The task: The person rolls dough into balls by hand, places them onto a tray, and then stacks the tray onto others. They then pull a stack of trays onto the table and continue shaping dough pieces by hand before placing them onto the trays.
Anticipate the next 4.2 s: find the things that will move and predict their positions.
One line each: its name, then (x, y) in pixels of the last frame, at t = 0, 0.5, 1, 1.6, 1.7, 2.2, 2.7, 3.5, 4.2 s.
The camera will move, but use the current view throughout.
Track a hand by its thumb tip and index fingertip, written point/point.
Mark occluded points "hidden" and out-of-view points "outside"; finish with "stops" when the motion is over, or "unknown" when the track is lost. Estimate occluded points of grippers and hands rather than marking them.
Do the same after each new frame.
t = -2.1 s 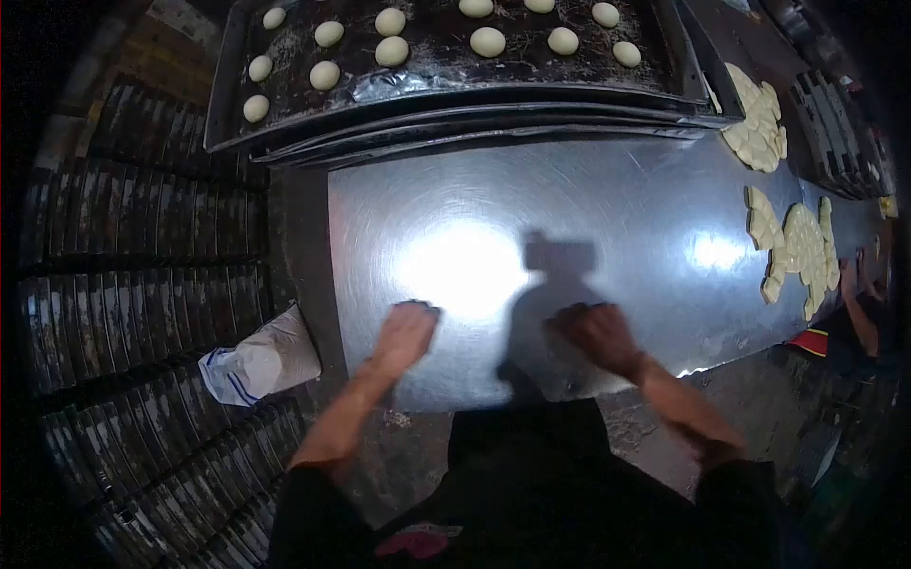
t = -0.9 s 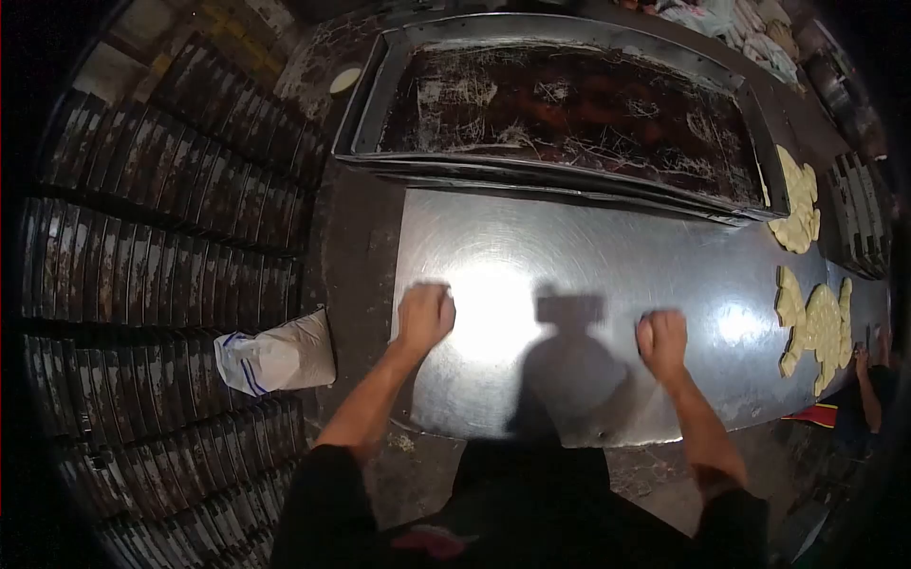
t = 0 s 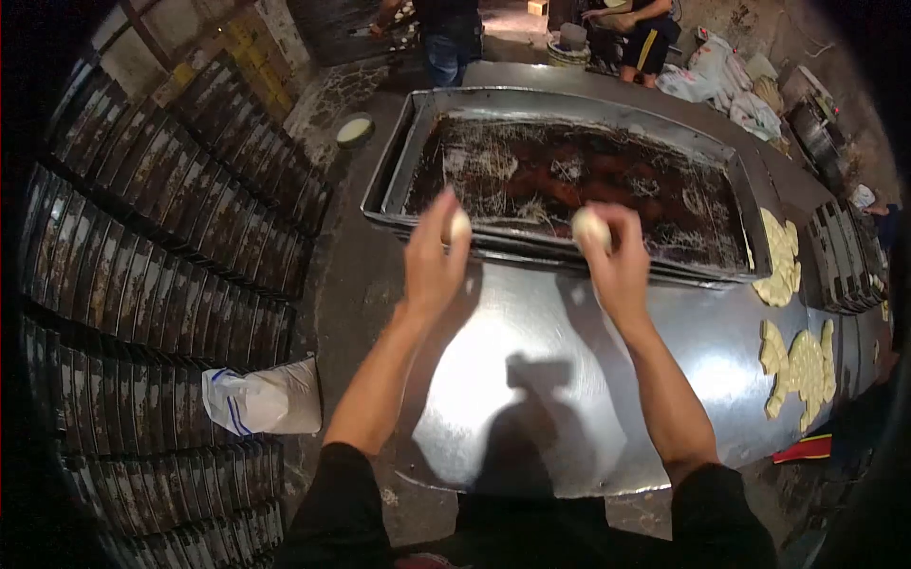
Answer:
dough ball: (457, 228) (446, 206) stops
dough ball: (589, 228) (517, 200) stops
left hand: (462, 226)/(447, 191) (422, 276)/(418, 259) (681, 404)/(676, 386) (486, 415)/(489, 411) (522, 373)/(517, 362) (562, 366)/(560, 354) (520, 395)/(526, 388) (484, 369)/(486, 368) (520, 377)/(530, 355)
right hand: (584, 230)/(598, 211) (721, 329)/(731, 316) (705, 403)/(705, 405) (617, 437)/(615, 433) (628, 373)/(630, 367) (613, 356)/(618, 354) (627, 403)/(633, 399) (637, 400)/(646, 392) (632, 391)/(633, 380)

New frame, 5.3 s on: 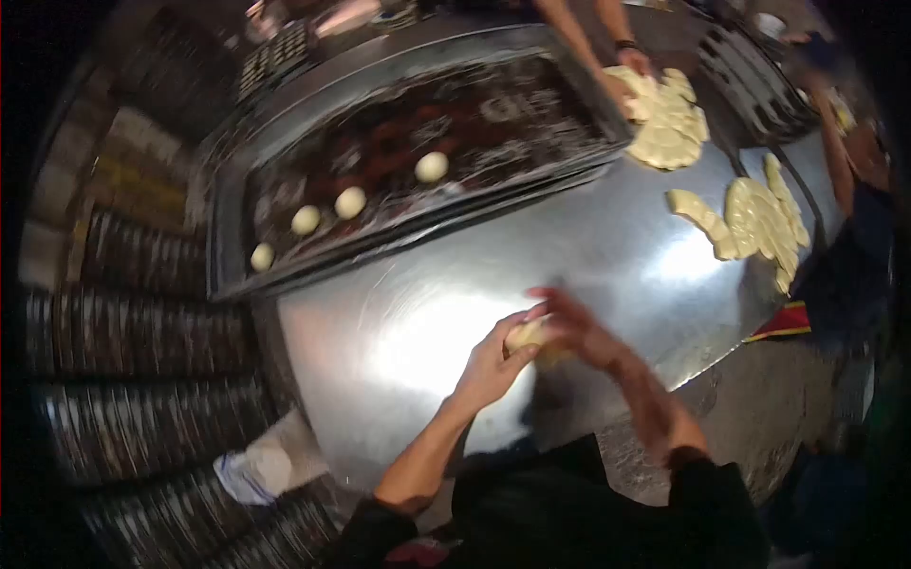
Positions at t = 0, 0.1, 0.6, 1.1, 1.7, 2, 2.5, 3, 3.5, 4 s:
dough ball: (524, 336) (450, 367) hidden hidden hidden hidden hidden (426, 207) (491, 140) (491, 140)
dough ball: hidden (488, 383) hidden hidden hidden hidden (556, 321) (579, 154) (555, 126) (555, 126)
left hand: (527, 345)/(520, 316) (451, 367)/(453, 357) (369, 401)/(367, 397) (379, 329)/(372, 318) (366, 382)/(366, 377) (383, 371)/(386, 362) (346, 343)/(343, 335) (432, 210)/(413, 177) (491, 221)/(494, 197) (435, 371)/(425, 349)
right hand: (544, 329)/(533, 294) (482, 398)/(473, 353) (518, 357)/(518, 353) (476, 284)/(483, 284) (523, 343)/(526, 341) (502, 352)/(493, 346) (544, 309)/(553, 305) (571, 153)/(582, 136) (684, 194)/(686, 192) (460, 386)/(453, 357)

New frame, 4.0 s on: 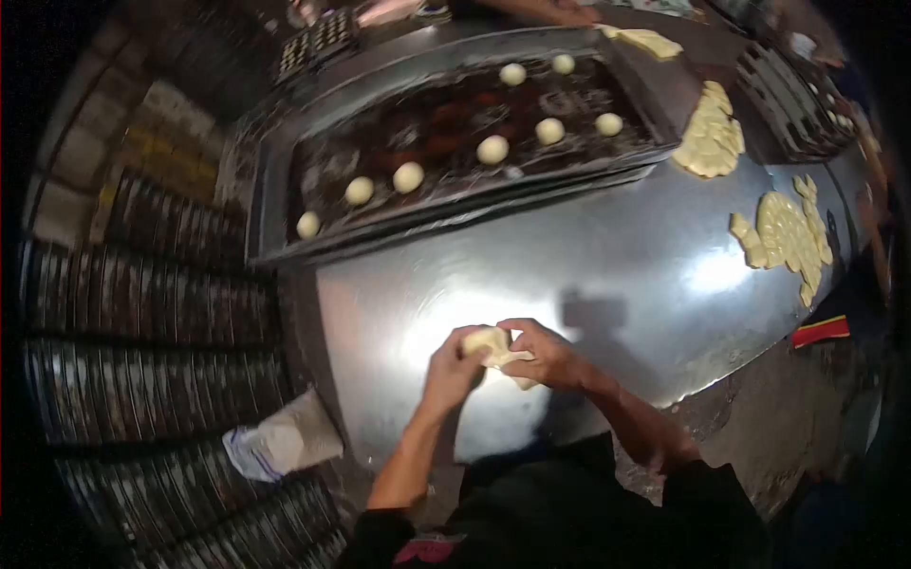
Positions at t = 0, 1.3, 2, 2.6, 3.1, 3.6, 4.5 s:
dough ball: (484, 343) hidden hidden hidden (308, 188) stops
dough ball: (521, 370) hidden hidden hidden (342, 153) (355, 159) (355, 159)
left hand: (482, 348)/(473, 326) (392, 344)/(391, 336) (376, 357)/(375, 352) (406, 357)/(402, 333) (309, 194)/(304, 182) (368, 202)/(369, 184) (632, 276)/(622, 259)
right hand: (508, 363)/(502, 334) (548, 318)/(554, 313) (559, 343)/(563, 341) (510, 329)/(508, 322) (337, 158)/(335, 147) (413, 195)/(406, 171) (645, 297)/(632, 265)

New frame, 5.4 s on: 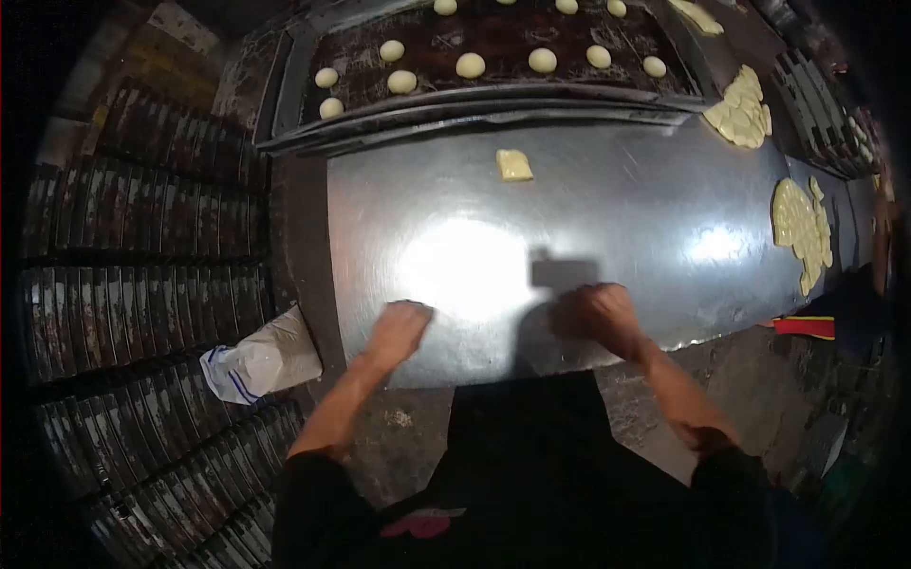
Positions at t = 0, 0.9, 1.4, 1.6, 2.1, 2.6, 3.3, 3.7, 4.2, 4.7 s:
dough ball: hidden hidden hidden hidden hidden outside (455, 36) stops
dough ball: hidden hidden hidden hidden hidden outside (525, 28) stops
dough piece: (514, 165) (514, 165) (514, 165) (514, 165) (514, 165) (514, 165) (519, 167) (439, 290) hidden hidden
dough ball: hidden hidden hidden hidden hidden hidden hidden (595, 294) (547, 225) hidden
left hand: (418, 311)/(418, 306) (411, 230)/(406, 222) (432, 222)/(434, 210) (387, 257)/(390, 250) (399, 202)/(393, 192) outside (514, 162)/(509, 147) (430, 276)/(429, 258) (467, 242)/(464, 235) (452, 278)/(456, 271)
right hand: (589, 303)/(586, 293) (589, 208)/(602, 209) (581, 212)/(587, 213) (623, 261)/(627, 260) (606, 211)/(609, 203) outside (780, 241)/(791, 233) (623, 264)/(624, 255) (546, 218)/(549, 213) (580, 238)/(584, 229)

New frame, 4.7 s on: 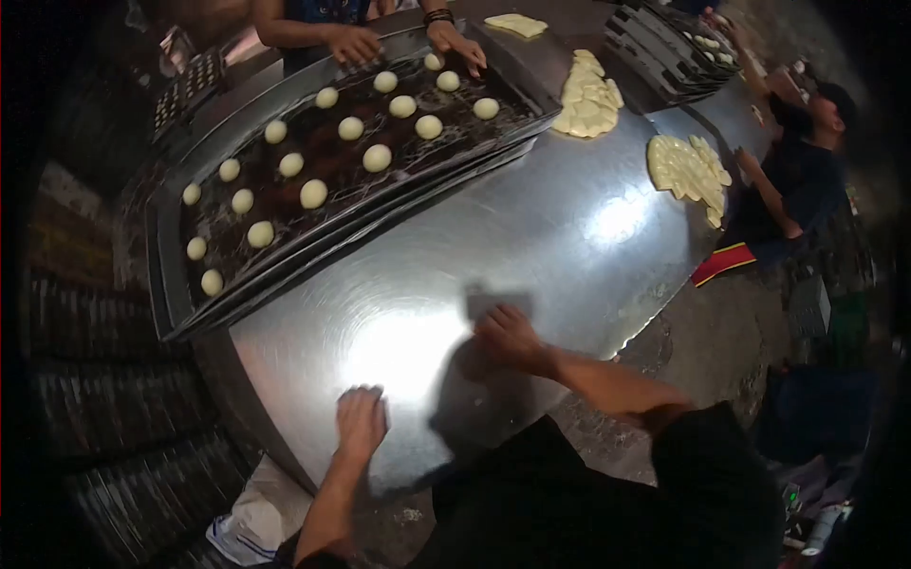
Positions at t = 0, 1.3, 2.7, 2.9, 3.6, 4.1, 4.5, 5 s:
dough piece: hidden (321, 344) (392, 169) stops
clump of cut dough: hidden hidden (656, 186) (657, 187) (391, 311) stops
dough ball: hidden hidden hidden hidden hidden (394, 363) (389, 465) hidden
dough ball: hidden hidden (693, 206) (668, 214) (488, 273) (457, 324) (425, 376) hidden
left hand: (380, 401)/(380, 394) (331, 340)/(323, 335) (672, 155)/(660, 152) (675, 165)/(669, 153) (336, 344)/(310, 337) (403, 358)/(394, 366) (392, 466)/(381, 463) (406, 447)/(401, 446)
right hand: (477, 311)/(476, 302) (486, 254)/(488, 252) (702, 205)/(702, 206) (691, 182)/(687, 180) (490, 262)/(476, 247) (378, 319)/(377, 305) (416, 372)/(410, 361) (485, 424)/(478, 414)

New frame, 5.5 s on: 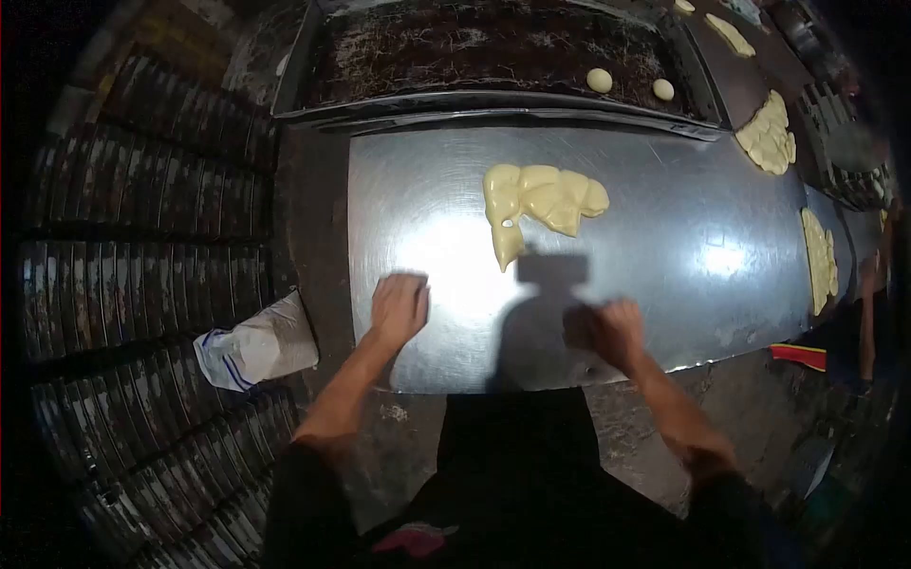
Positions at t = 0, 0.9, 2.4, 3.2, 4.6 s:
clump of cut dough: (541, 198) (541, 198) (541, 198) (561, 194) (562, 195)
dough ball: hidden hidden (330, 121) (335, 90) (335, 90)
dough ball: hidden hidden (470, 107) (397, 71) (397, 71)
dough piece: hidden hidden hidden (469, 254) (425, 193)
left hand: (423, 290)/(421, 280) (445, 256)/(446, 241) (324, 121)/(297, 90) (467, 247)/(464, 248) (448, 335)/(447, 323)
right hand: (581, 311)/(585, 304) (578, 249)/(583, 252) (465, 114)/(479, 86) (543, 210)/(536, 172) (546, 335)/(547, 322)

